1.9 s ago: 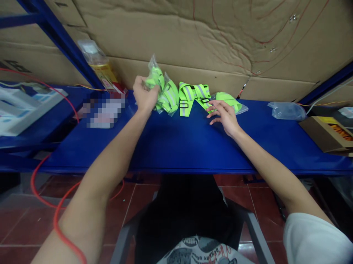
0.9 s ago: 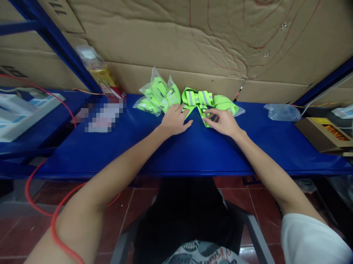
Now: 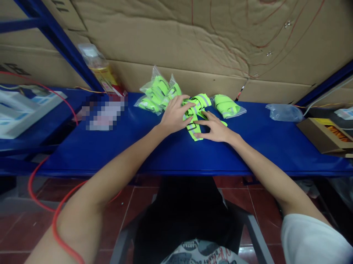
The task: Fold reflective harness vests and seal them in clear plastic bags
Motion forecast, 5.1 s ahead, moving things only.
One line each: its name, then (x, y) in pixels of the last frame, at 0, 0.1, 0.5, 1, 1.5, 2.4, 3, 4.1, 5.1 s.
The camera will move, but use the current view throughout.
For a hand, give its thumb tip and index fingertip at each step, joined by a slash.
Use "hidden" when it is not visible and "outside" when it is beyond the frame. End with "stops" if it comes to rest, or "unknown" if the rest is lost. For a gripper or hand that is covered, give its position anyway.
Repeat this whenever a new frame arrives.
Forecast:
neon green reflective harness vest: (197, 110) (197, 111) (198, 115) (200, 115) (208, 125) (196, 137) (196, 141) (204, 145) (191, 135)
left hand: (191, 116)/(195, 107) (190, 117)/(196, 108) (191, 114)/(195, 108) (188, 102)/(185, 98) (196, 116)/(202, 113) (197, 107)/(190, 118) (203, 131)/(203, 117) (189, 93)/(193, 109) (152, 73)/(161, 83)
right hand: (194, 138)/(192, 124) (196, 137)/(194, 125) (194, 129)/(200, 121) (203, 130)/(205, 112) (205, 130)/(202, 125) (205, 119)/(210, 106) (202, 126)/(203, 119) (222, 132)/(222, 138) (225, 122)/(222, 118)

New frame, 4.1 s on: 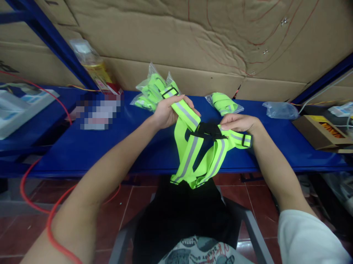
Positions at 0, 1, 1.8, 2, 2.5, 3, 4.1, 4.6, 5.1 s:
neon green reflective harness vest: (202, 143) (189, 133) (189, 132) (190, 132) (196, 136) (196, 142) (203, 146) stops
left hand: (187, 90)/(191, 107) (148, 69)/(158, 80) (153, 71)/(159, 83) (155, 74)/(161, 89) (163, 70)/(169, 94) unknown
right hand: (220, 130)/(220, 135) (223, 120)/(220, 116) (238, 104)/(234, 92) (239, 93)/(237, 94) (233, 86)/(227, 96) (216, 96)/(214, 102) (212, 107)/(209, 98) (214, 104)/(211, 97) (208, 111)/(206, 106)

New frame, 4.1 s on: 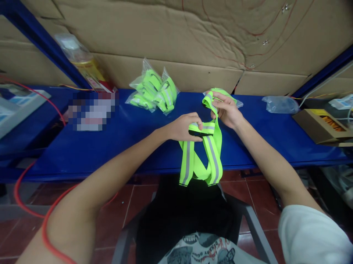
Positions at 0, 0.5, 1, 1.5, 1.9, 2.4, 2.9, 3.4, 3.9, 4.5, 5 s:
left hand: (201, 139)/(200, 131) (195, 129)/(199, 124) (196, 126)/(200, 122) (197, 123)/(195, 121) (189, 110)/(186, 114) (188, 118)/(187, 120) (189, 118)/(188, 120) (189, 117)/(188, 117) (191, 112)/(186, 112) (189, 112)/(187, 111) (187, 111)/(191, 106)
right hand: (210, 103)/(207, 94) (212, 100)/(209, 93) (207, 108)/(204, 102) (200, 115)/(198, 111) (199, 117)/(198, 113) (201, 122)/(201, 117) (200, 123)/(201, 119) (200, 123)/(201, 119) (201, 113)/(202, 110) (202, 116)/(202, 102) (201, 116)/(204, 105)

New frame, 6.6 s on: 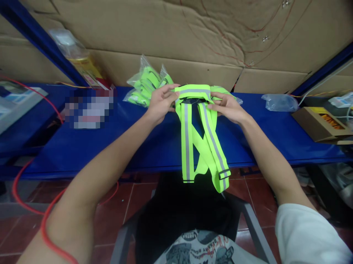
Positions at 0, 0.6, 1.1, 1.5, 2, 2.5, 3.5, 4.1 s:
neon green reflective harness vest: (199, 127) (199, 127) (196, 124) (195, 125) (194, 131) (194, 131) (197, 137) (200, 137)
left hand: (182, 94)/(180, 88) (184, 94)/(181, 87) (182, 88)/(178, 83) (182, 91)/(178, 85) (187, 103)/(182, 97) (183, 107)/(182, 103) (182, 114)/(188, 112) (188, 119)/(190, 118)
right hand: (205, 106)/(202, 97) (201, 108)/(208, 110) (199, 107)/(206, 109) (201, 114)/(202, 107) (199, 124)/(199, 112) unknown

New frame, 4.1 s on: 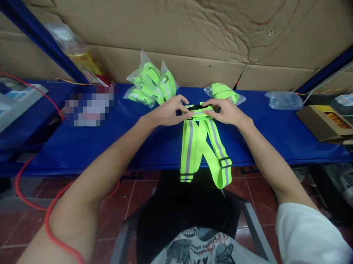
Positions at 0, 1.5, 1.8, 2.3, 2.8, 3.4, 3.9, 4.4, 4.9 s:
neon green reflective harness vest: (201, 135) (198, 130) (198, 129) (198, 124) (196, 120) (196, 114) (195, 116) (194, 118) (194, 115)
left hand: (190, 117)/(192, 116) (189, 121)/(190, 118) (189, 121)/(190, 116) (187, 117)/(190, 102) (190, 115)/(190, 103) (189, 113)/(190, 100) (185, 112)/(190, 106) (189, 116)/(189, 107) (189, 116)/(180, 109)
right hand: (204, 112)/(203, 106) (207, 119)/(206, 114) (208, 122)/(203, 109) (205, 119)/(202, 104) (206, 118)/(203, 106) (203, 117)/(206, 105) (202, 116)/(207, 111) (204, 121)/(202, 116) (201, 119)/(200, 110)

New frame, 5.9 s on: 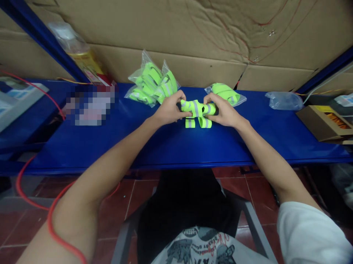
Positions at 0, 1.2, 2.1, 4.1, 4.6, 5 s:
neon green reflective harness vest: (197, 111) (197, 114) (196, 93) (197, 115) (201, 121) (199, 119)
empty clear plastic bag: (285, 101) (285, 101) (285, 101) (219, 77) (194, 87) (212, 70)
left hand: (194, 117)/(184, 104) (192, 124)/(190, 108) (195, 92)/(197, 91) (197, 99)/(193, 112) (205, 108)/(193, 119) (202, 106)/(188, 115)
right hand: (206, 118)/(205, 107) (202, 125)/(201, 106) (193, 109)/(202, 93) (217, 87)/(220, 87) (201, 103)/(203, 102) (236, 79)/(230, 83)

